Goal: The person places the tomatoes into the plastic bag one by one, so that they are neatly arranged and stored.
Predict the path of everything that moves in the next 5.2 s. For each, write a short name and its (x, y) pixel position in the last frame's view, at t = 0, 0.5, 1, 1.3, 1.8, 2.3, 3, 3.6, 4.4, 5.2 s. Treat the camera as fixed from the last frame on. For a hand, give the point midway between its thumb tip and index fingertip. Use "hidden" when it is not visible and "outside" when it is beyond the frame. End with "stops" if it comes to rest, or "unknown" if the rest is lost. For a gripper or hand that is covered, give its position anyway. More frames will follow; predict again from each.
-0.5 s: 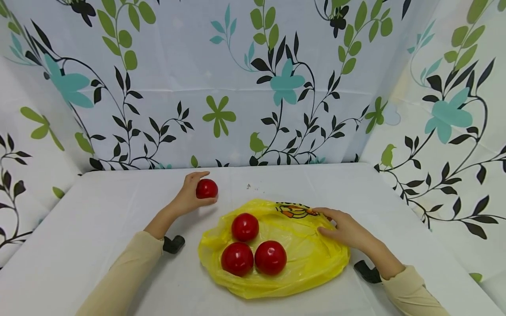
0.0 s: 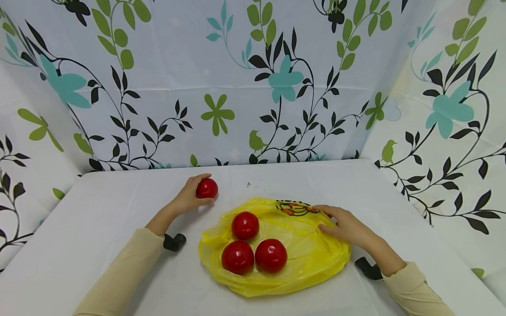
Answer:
red tomato: (207, 189) (208, 190) (210, 189) (211, 189) (221, 190) (231, 193) (251, 202) (263, 213) (271, 220) (269, 224)
left hand: (208, 188) (209, 189) (211, 188) (214, 188) (224, 189) (235, 195) (255, 205) (267, 215) (275, 221) (274, 224)

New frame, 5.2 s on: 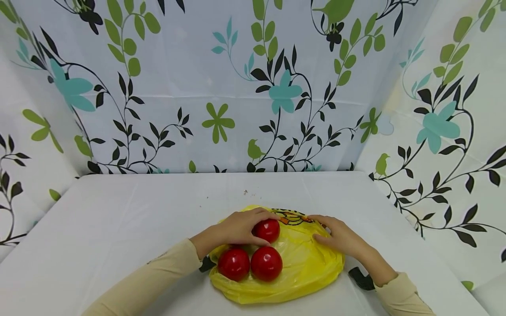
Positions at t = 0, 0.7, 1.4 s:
left hand: (271, 231) (267, 231) (256, 218)

